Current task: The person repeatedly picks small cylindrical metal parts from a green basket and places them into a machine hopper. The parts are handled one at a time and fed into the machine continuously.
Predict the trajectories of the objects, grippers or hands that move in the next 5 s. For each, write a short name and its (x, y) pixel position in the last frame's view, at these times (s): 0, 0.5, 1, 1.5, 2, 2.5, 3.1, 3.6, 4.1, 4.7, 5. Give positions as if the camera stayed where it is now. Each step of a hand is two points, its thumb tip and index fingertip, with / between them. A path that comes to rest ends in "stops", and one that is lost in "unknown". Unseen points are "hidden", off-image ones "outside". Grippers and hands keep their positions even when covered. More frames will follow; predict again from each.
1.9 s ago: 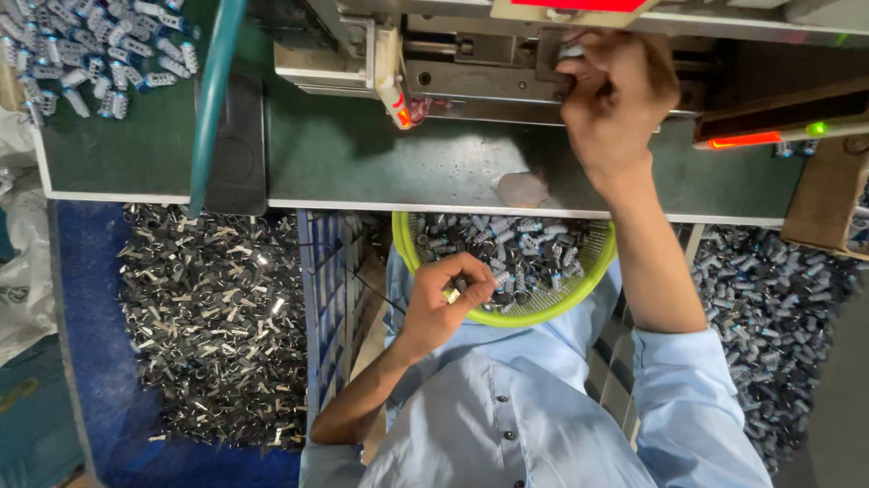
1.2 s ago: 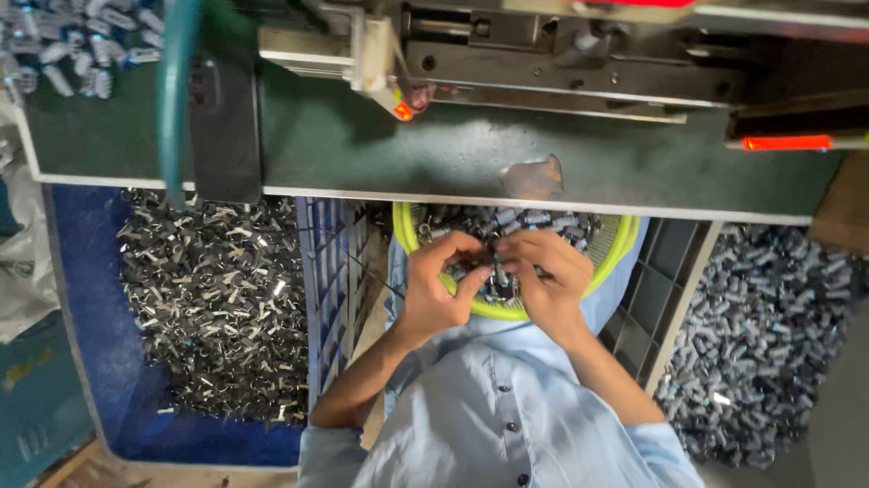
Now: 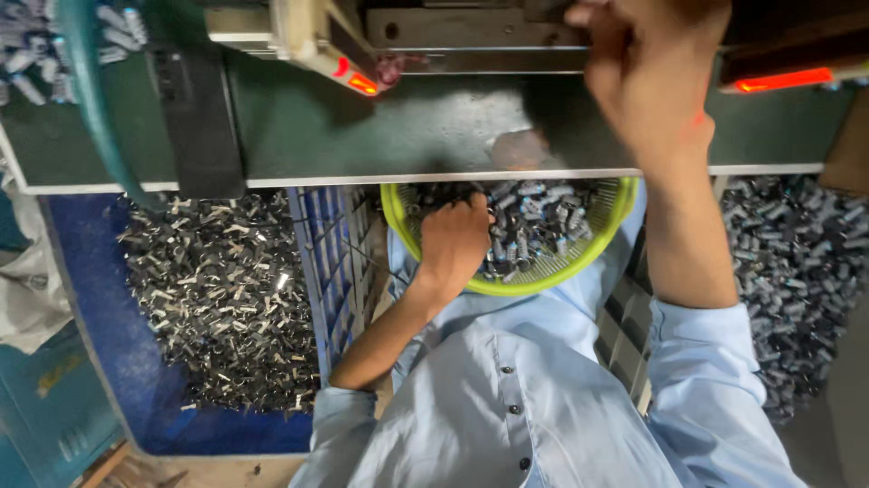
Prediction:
small grey-blue cylindrical part: hidden hidden (498, 240) (528, 229) hidden hidden hidden hidden hidden hidden hidden
small grey-blue cylindrical part: hidden hidden hidden hidden hidden hidden (506, 248) (600, 120) (581, 66) (559, 0) (559, 0)
small grey-blue cylindrical part: hidden hidden hidden hidden hidden hidden hidden hidden hidden (492, 248) (508, 232)
left hand: (490, 215)/(475, 213) (471, 229)/(467, 221) (489, 245)/(484, 228) (499, 280)/(504, 266) (417, 261)/(454, 268) (434, 279)/(458, 271) (489, 252)/(480, 247) (455, 251)/(451, 247) (449, 225)/(460, 202) (478, 252)/(483, 238) (484, 246)/(490, 238)
right hand: (620, 34)/(588, 19) (502, 233)/(493, 209) (518, 245)/(507, 233) (527, 241)/(542, 225) outside (547, 246)/(542, 193) (503, 238)/(541, 232) (603, 115)/(625, 115) (602, 19)/(570, 18) (500, 247)/(498, 233) (512, 251)/(520, 221)

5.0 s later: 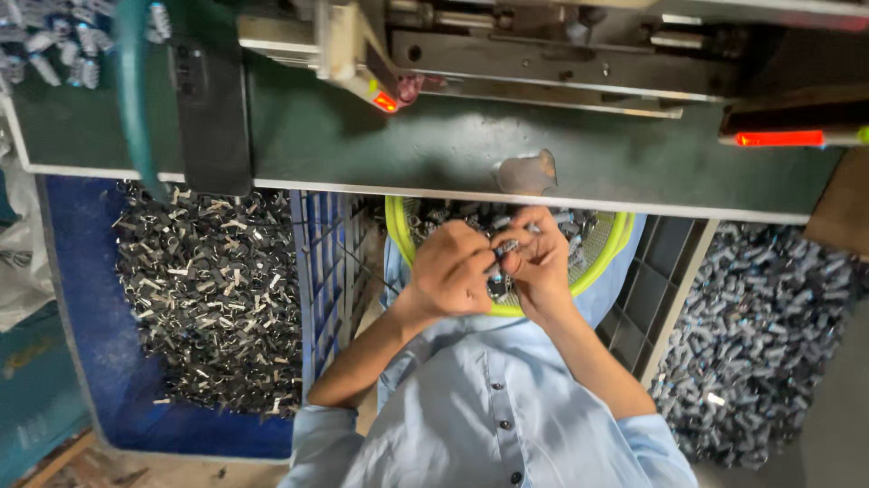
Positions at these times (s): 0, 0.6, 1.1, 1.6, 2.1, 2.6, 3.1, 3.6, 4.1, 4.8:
small grey-blue cylindrical part: (506, 248) (601, 61) (580, 30) hidden hidden hidden hidden hidden hidden hidden
small grey-blue cylindrical part: hidden (478, 252) (468, 247) (503, 262) (515, 246) hidden hidden hidden hidden hidden
small grey-blue cylindrical part: hidden hidden hidden hidden hidden hidden hidden (495, 259) (492, 267) (541, 219)
left hand: (482, 260)/(490, 253) (468, 250)/(473, 246) (431, 260)/(445, 260) (476, 267)/(472, 257) (439, 335)/(448, 309) (469, 249)/(469, 242) (490, 244)/(482, 240) (477, 254)/(481, 246) (472, 265)/(472, 253) (452, 255)/(454, 248)
right hand: (509, 266)/(519, 237) (622, 101)/(631, 80) (578, 171)/(582, 159) (508, 263)/(527, 251) (504, 251)/(530, 232) (623, 63)/(631, 59) (612, 72)/(593, 60) (503, 264)/(513, 241) (498, 262)/(515, 254) (529, 220)/(561, 205)

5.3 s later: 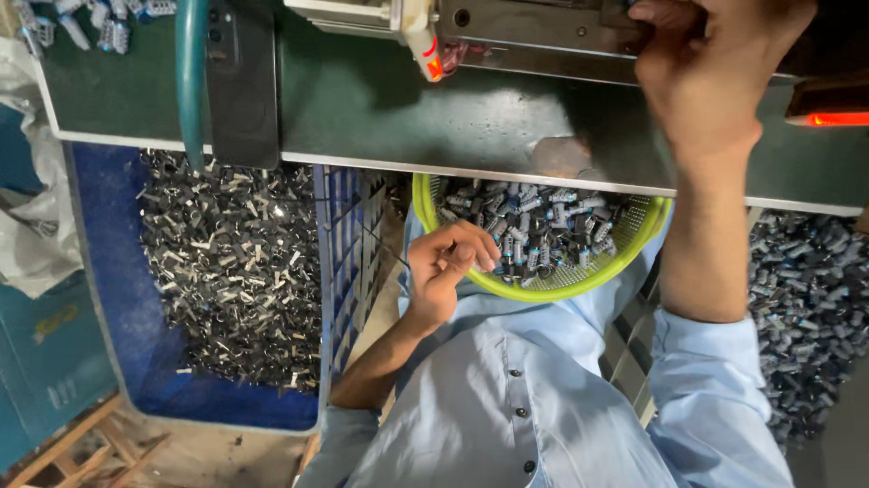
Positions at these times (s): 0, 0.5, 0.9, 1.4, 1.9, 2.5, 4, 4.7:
small grey-blue cylindrical part: hidden (516, 238) (542, 242) (642, 155) hidden hidden hidden hidden
left hand: (471, 247)/(485, 257) (509, 249)/(499, 232) (522, 252)/(520, 239) (463, 265)/(474, 264) (539, 239)/(527, 230) (522, 248)/(533, 224) (506, 248)/(495, 225) (516, 244)/(507, 221)
right hand: (682, 43)/(652, 13) (528, 236)/(531, 233) (543, 241)/(573, 234) (640, 144)/(678, 146) (669, 50)/(667, 36) (562, 252)/(565, 236) (681, 59)/(728, 51) unknown

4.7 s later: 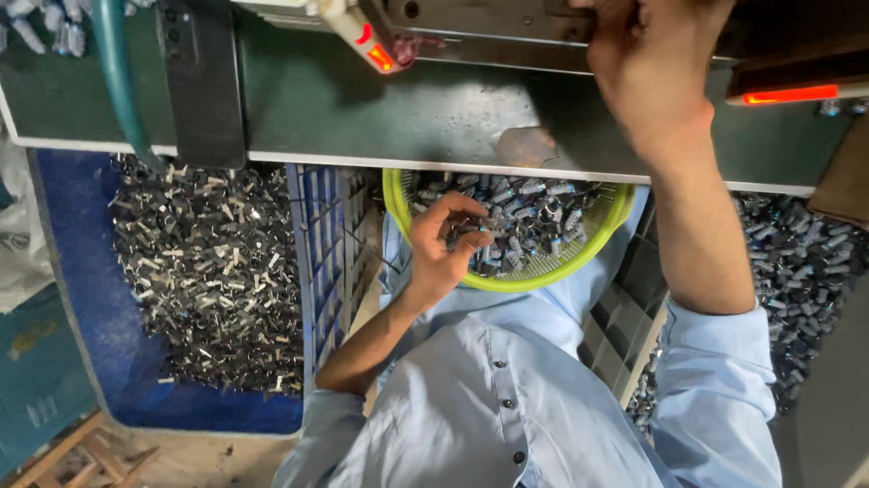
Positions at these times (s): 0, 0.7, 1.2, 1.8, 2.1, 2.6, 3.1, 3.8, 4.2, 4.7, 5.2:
small grey-blue cylindrical part: (489, 225) (499, 226) (500, 232) outside hidden hidden hidden hidden hidden hidden hidden
small grey-blue cylindrical part: hidden hidden hidden hidden hidden hidden hidden hidden hidden (517, 205) (626, 29)
left hand: (488, 237)/(478, 215) (486, 232)/(476, 217) (481, 239)/(480, 225) (271, 135)/(299, 139) (367, 157)/(370, 163) (501, 264)/(518, 246) (480, 226)/(502, 216) (449, 270)/(465, 249) (451, 260)/(470, 240) (498, 218)/(497, 208) (470, 214)/(475, 202)

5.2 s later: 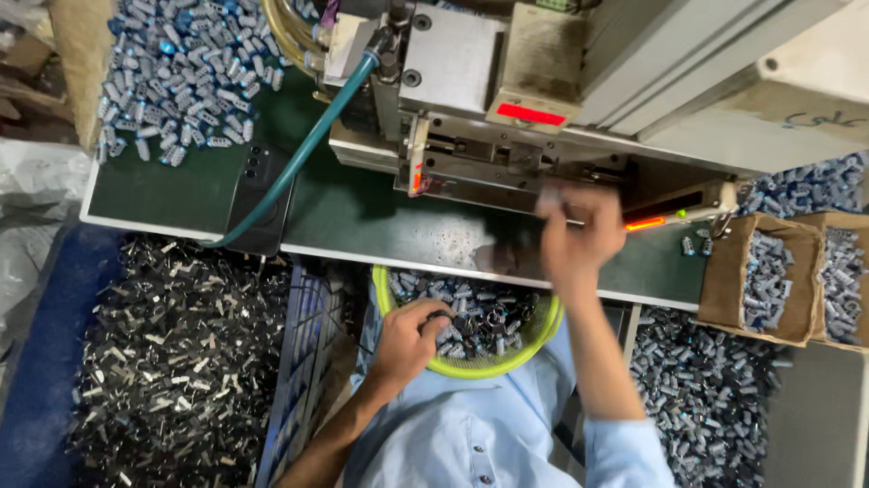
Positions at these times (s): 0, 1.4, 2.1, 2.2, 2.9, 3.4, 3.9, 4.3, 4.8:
small grey-blue cylindrical part: hidden (488, 304) (523, 169) (518, 168) (518, 168) hidden hidden hidden hidden
small grey-blue cylindrical part: hidden hidden hidden hidden hidden hidden (508, 325) (521, 325) (515, 160)
left hand: (445, 320)/(449, 311) (417, 346)/(432, 337) (430, 313)/(433, 317) (436, 324)/(434, 320) (471, 324)/(474, 319) (480, 336)/(483, 322) (489, 340)/(500, 327) (382, 371)/(391, 367) (489, 338)/(487, 329)
right hand: (554, 205)/(564, 200) (479, 310)/(501, 305) (536, 187)/(530, 172) (540, 237)/(531, 215) (522, 326)/(521, 316) (512, 349)/(515, 331) (504, 332)/(518, 321) (518, 324)/(533, 314) (527, 168)/(526, 158)

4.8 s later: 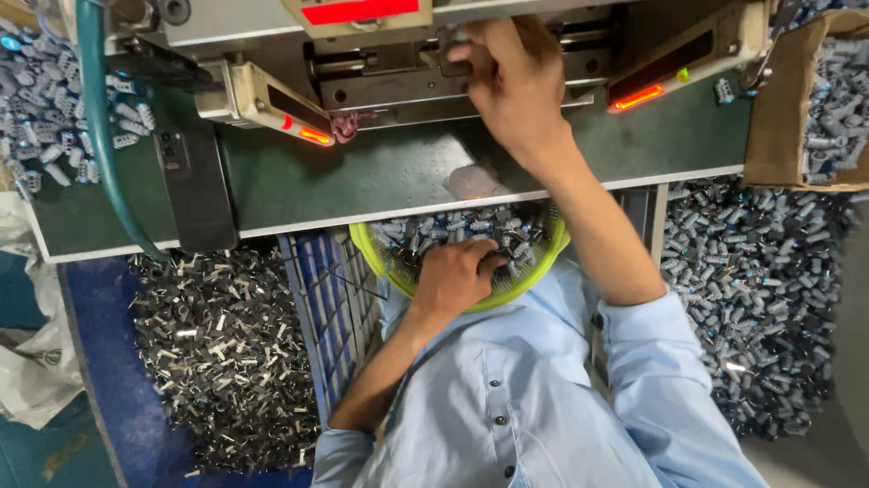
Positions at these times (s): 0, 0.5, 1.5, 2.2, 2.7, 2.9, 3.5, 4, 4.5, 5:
small grey-blue cylindrical part: hidden hidden (494, 243) (499, 211) (458, 48) (463, 43) (463, 43) hidden hidden hidden
small grey-blue cylindrical part: hidden hidden hidden hidden hidden hidden (484, 235) (511, 186) (482, 35) (464, 36)
left hand: (497, 255)/(493, 245) (521, 209)/(509, 221) (485, 249)/(478, 240) (454, 261)/(448, 252) (416, 256)/(432, 262) (415, 258)/(427, 263) (463, 259)/(457, 246) (347, 284)/(396, 292) (465, 289)/(469, 268) (461, 282)/(465, 273)
right hand: (481, 42)/(470, 30) (522, 189)/(500, 177) (511, 250)/(508, 242) (496, 219)/(511, 194) (484, 42)/(465, 35) (498, 144)/(485, 135) (489, 240)/(502, 226) (505, 187)/(536, 173) (512, 34)/(498, 32) (511, 144)/(489, 136)

